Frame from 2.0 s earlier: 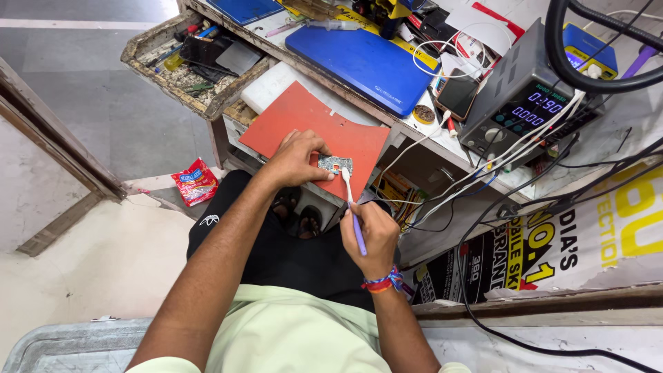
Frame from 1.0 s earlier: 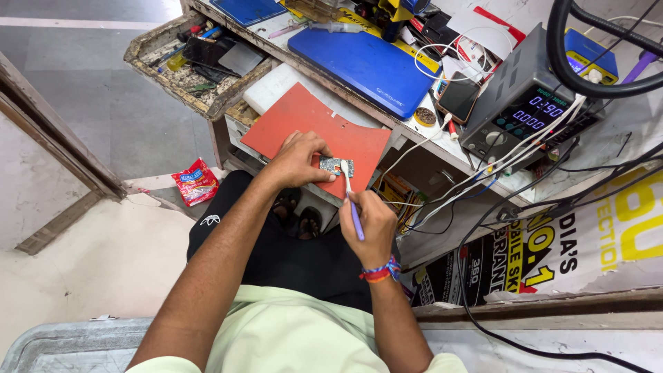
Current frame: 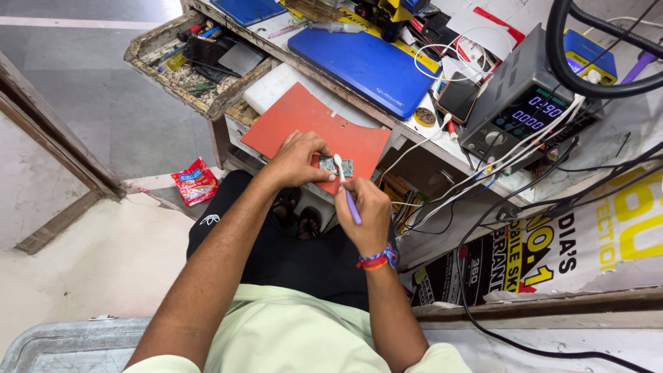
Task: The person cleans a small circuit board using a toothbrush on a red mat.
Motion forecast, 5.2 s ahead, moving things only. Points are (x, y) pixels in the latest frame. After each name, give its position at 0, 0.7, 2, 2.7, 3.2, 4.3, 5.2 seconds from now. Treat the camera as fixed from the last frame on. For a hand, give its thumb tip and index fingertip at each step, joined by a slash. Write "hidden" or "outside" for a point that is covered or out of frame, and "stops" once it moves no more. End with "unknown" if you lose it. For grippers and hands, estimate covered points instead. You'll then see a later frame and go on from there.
purple and white toothbrush: (346, 190) (347, 207) (349, 188) (357, 204) (357, 202) (360, 204) (357, 192)
right hand: (341, 187)/(347, 189) (341, 205)/(347, 205) (345, 186)/(350, 186) (351, 203)/(358, 204) (351, 201)/(358, 202) (355, 202)/(360, 202) (353, 190)/(358, 190)

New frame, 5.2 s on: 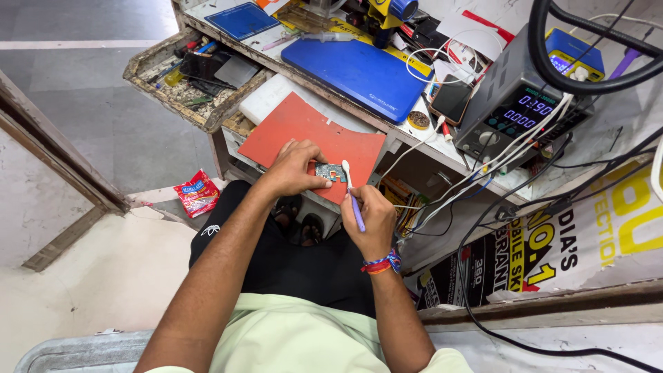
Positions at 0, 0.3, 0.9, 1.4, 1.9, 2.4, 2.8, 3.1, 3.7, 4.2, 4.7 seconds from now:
purple and white toothbrush: (352, 196) (356, 216) (358, 210) (358, 216) (356, 212) (356, 204) (353, 194) (358, 214) (355, 213) (352, 218) (354, 210)
right hand: (347, 194)/(353, 194) (352, 211)/(358, 212) (352, 207)/(358, 208) (353, 213)/(359, 214) (351, 209)/(356, 209) (351, 203)/(356, 203) (348, 193)/(353, 194) (353, 212)/(359, 213) (350, 211)/(356, 212) (348, 215)/(354, 215) (350, 208)/(354, 207)

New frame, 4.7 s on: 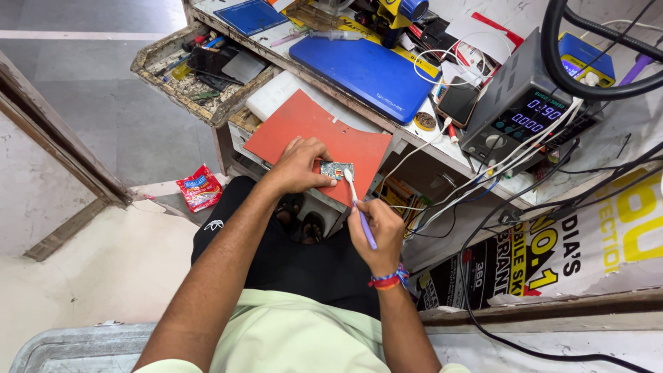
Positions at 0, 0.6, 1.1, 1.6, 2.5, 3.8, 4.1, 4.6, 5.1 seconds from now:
purple and white toothbrush: (359, 209) (364, 213) (361, 209) (359, 202) (354, 197) (357, 199) (364, 199) (360, 198) (354, 202)
right hand: (355, 207)/(359, 207) (360, 210)/(366, 211) (357, 206)/(362, 206) (354, 201)/(360, 203) (349, 194)/(355, 196) (352, 198)/(358, 200) (363, 195)/(362, 195) (359, 194)/(357, 196) (351, 198)/(351, 197)

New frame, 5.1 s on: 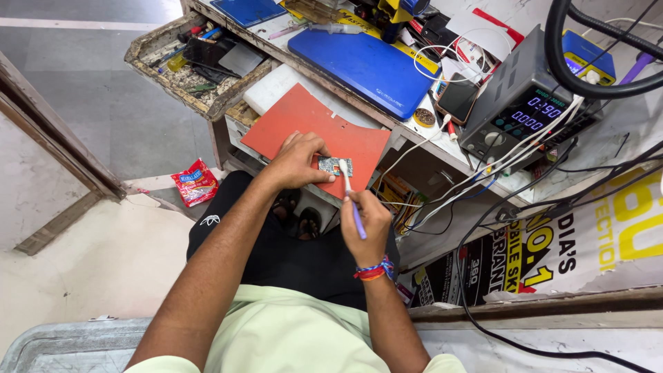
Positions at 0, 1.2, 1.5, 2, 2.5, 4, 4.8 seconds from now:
purple and white toothbrush: (352, 199) (347, 196) (344, 197) (359, 197) (369, 201) (399, 196) (385, 193)
right hand: (349, 196)/(350, 194) (342, 195)/(347, 195) (340, 196)/(343, 196) (356, 193)/(357, 194) (365, 198)/(366, 198) (411, 197)/(405, 200) (390, 190)/(386, 190)

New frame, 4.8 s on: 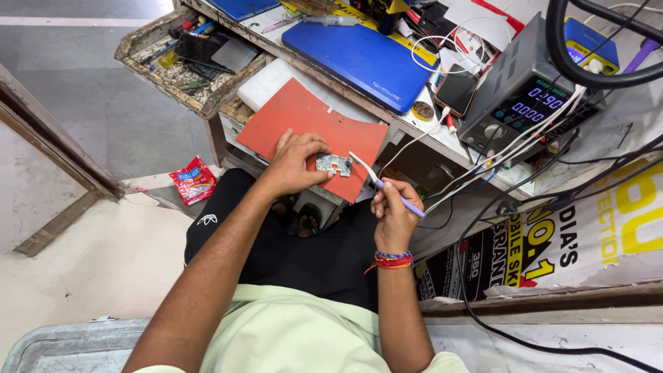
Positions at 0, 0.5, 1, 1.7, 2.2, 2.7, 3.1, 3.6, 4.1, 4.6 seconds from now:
purple and white toothbrush: (383, 186) (371, 190) (373, 194) (382, 202) (379, 199) (373, 208) (366, 203) (362, 205) (361, 198) (374, 201)
right hand: (388, 183)/(384, 183) (372, 187)/(369, 186) (374, 195)/(373, 192) (383, 203)/(383, 199) (380, 200)/(381, 196) (376, 205)/(375, 203) (367, 201)/(369, 199) (362, 203)/(365, 201) (362, 197)/(363, 195) (376, 202)/(377, 197)

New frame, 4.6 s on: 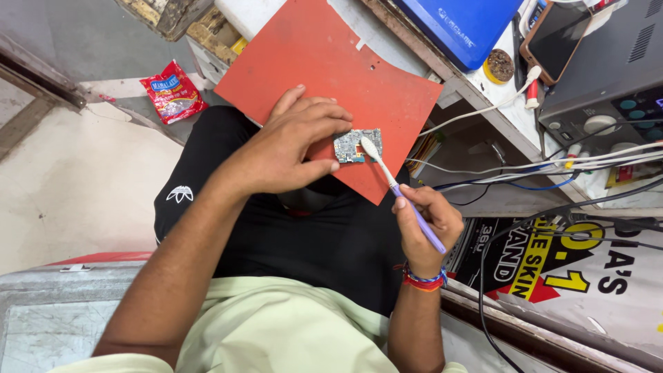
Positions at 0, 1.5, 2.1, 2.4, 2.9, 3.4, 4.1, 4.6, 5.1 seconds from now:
purple and white toothbrush: (399, 194) (394, 207) (391, 204) (408, 196) (390, 201) (387, 189) (386, 195) (384, 186) (387, 194)
small circuit board: (357, 145) (359, 128) (360, 125) (359, 125) (359, 121) stops
left hand: (333, 170)/(347, 130) (362, 162)/(360, 106) (362, 154)/(355, 109) (362, 155)/(353, 113) (358, 147)/(353, 114) (356, 145)/(350, 114) (355, 144)/(351, 85) (356, 146)/(349, 93) (354, 145)/(349, 93)
right hand: (401, 196)/(404, 189) (397, 204)/(399, 203) (392, 201)/(396, 205) (409, 196)/(414, 193) (385, 192)/(391, 200) (385, 184)/(391, 189) (385, 189)/(391, 197) (382, 183)/(387, 186) (386, 187)/(390, 194)

